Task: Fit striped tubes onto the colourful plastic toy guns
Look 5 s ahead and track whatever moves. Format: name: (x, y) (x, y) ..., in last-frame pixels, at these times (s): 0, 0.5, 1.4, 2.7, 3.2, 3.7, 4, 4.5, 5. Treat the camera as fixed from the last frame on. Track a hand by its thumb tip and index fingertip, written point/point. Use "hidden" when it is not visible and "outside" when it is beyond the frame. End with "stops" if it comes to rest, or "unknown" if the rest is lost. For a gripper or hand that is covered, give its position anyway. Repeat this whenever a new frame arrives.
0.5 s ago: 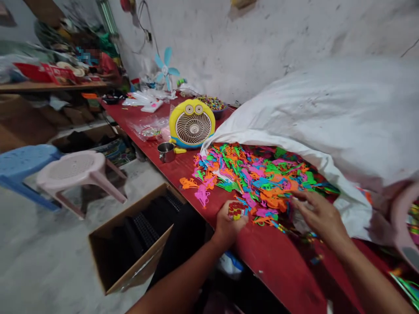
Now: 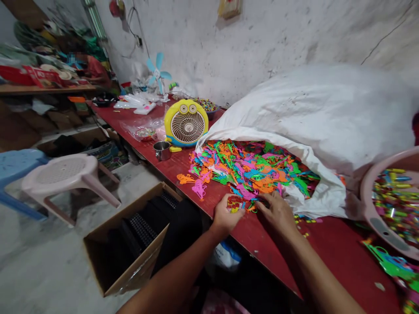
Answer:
bunch of striped tubes: (234, 204) (236, 203) (262, 221) (290, 237) (292, 244) (271, 226) (255, 212) (256, 214) (267, 217)
pink and blue toy guns: (246, 194) (247, 191) (291, 233) (330, 251) (331, 253) outside outside stops
pink and blue toy guns: hidden hidden hidden hidden hidden hidden hidden (279, 193) (290, 228)
left hand: (246, 210)/(240, 199) (246, 211)/(241, 200) (284, 232)/(272, 220) (312, 260)/(302, 242) (314, 269)/(304, 251) (289, 236)/(284, 229) (272, 218)/(264, 212) (273, 219)/(263, 210) (285, 223)/(273, 216)
right hand: (258, 201)/(257, 197) (260, 195)/(258, 195) (304, 242)/(300, 223) (320, 258)/(315, 257) (325, 259)/(317, 264) outside (327, 240)/(317, 233) (282, 197)/(281, 196) (290, 234)/(286, 235)

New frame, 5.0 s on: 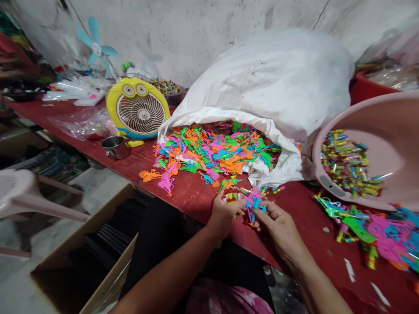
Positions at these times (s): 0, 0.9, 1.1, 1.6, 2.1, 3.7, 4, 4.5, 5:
bunch of striped tubes: (233, 197) (237, 201) (239, 204) (241, 202) (247, 205) (224, 197) (217, 195) (216, 193) (220, 194)
pink and blue toy guns: (255, 202) (256, 217) (258, 221) (283, 211) (284, 209) outside outside hidden hidden
green and orange toy guns: (230, 183) (230, 183) (230, 183) (230, 183) (230, 183) (230, 183) (230, 183) (230, 183) (238, 188)
left hand: (249, 200)/(239, 194) (254, 207)/(247, 204) (256, 208)/(248, 201) (257, 209)/(250, 202) (262, 212)/(256, 204) (239, 194)/(234, 195) (231, 193)/(229, 194) (230, 193)/(225, 193) (235, 194)/(226, 192)
right hand: (254, 209)/(252, 209) (266, 220)/(260, 209) (267, 225)/(264, 222) (281, 221)/(278, 224) (278, 219)/(276, 220) outside (263, 194)/(256, 190) (242, 185)/(240, 184) (249, 191)/(246, 185)

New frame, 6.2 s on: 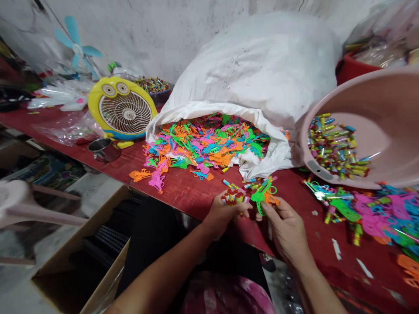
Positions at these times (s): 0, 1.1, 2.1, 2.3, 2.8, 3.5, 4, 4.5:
bunch of striped tubes: (234, 200) (235, 204) (212, 193) (204, 188) (198, 187) (211, 179) (235, 186) (243, 190)
green and orange toy guns: (264, 195) (264, 199) outside (402, 209) hidden hidden hidden hidden
orange toy guns: hidden hidden hidden hidden (224, 160) (231, 170) (257, 189) (273, 198)
left hand: (251, 204)/(246, 201) (252, 214)/(247, 212) (228, 189)/(225, 189) (218, 186)/(213, 187) (212, 187)/(209, 189) (222, 178)/(221, 179) (246, 186)/(244, 188) (257, 195)/(251, 192)
right hand: (263, 204)/(260, 201) (262, 209)/(258, 203) (389, 205)/outside (291, 196)/(291, 185) (229, 161)/(230, 164) (243, 171)/(248, 171) (255, 196)/(255, 176) (273, 194)/(274, 193)

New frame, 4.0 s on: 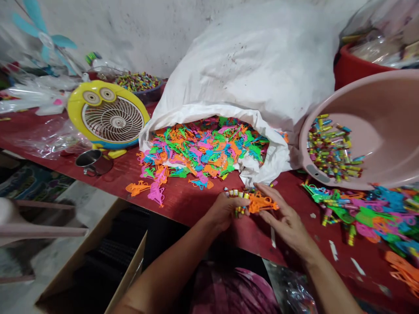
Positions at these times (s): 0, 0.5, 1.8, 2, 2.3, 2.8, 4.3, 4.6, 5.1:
bunch of striped tubes: (238, 200) (246, 202) (249, 207) (250, 208) (252, 213) (212, 188) hidden (239, 199) (239, 202)
orange toy guns: (261, 203) (277, 208) (276, 212) (276, 212) (274, 210) (329, 208) (309, 208) stops
green and orange toy guns: hidden hidden hidden hidden hidden hidden (249, 191) (261, 208) (265, 197)
left hand: (250, 201)/(247, 201) (261, 208)/(254, 203) (261, 212)/(256, 208) (261, 213)/(257, 208) (258, 214)/(260, 212) (227, 188)/(223, 187) unknown
right hand: (260, 211)/(258, 189) (276, 205)/(276, 202) (274, 211)/(272, 218) (273, 211)/(272, 220) (272, 206)/(271, 216) (327, 201)/(336, 208) (256, 204)/(247, 193) (255, 217)/(255, 202) (264, 204)/(271, 199)

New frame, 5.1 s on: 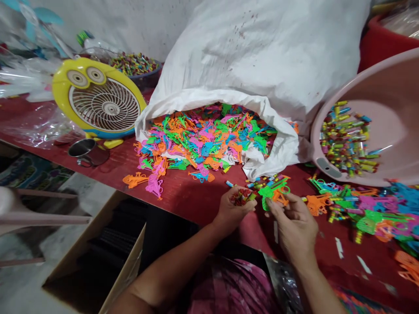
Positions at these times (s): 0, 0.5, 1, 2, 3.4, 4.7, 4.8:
bunch of striped tubes: (242, 197) (243, 197) (245, 201) (222, 187) (216, 186) (240, 204) (240, 206)
green and orange toy guns: (274, 194) (275, 195) (277, 200) hidden (357, 201) stops
orange and pink toy guns: hidden hidden hidden hidden (240, 192) (270, 206) (270, 206)
left hand: (260, 201)/(251, 200) (263, 203)/(255, 202) (265, 211)/(257, 208) (236, 187)/(234, 186) (233, 187)/(229, 188) (258, 216)/(251, 210) (259, 218)/(251, 213)
right hand: (269, 200)/(277, 194) (270, 202)/(276, 200) (272, 206)/(275, 202) unknown

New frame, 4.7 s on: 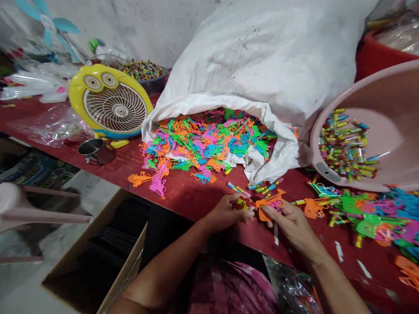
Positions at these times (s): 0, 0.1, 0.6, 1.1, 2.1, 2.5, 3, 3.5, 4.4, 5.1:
bunch of striped tubes: (242, 204) (241, 206) (244, 204) (213, 184) (213, 182) (230, 187) (236, 193) (241, 198) (240, 198) (244, 202)
orange and pink toy guns: (270, 207) (270, 206) (272, 205) (297, 202) (353, 197) stops
green and pink toy guns: hidden hidden hidden hidden (234, 179) (242, 194) (272, 192) (271, 190) (271, 193) (270, 195)
left hand: (259, 215)/(252, 210) (259, 218)/(252, 213) (259, 210)/(253, 206) (226, 184)/(222, 183) (223, 181)/(218, 183) (242, 189)/(234, 188) (251, 195)/(245, 192) (257, 202)/(253, 197) (258, 202)/(253, 198) (259, 206)/(257, 202)
right hand: (264, 208)/(264, 214) (265, 209)/(264, 214) (274, 203)/(272, 211) unknown

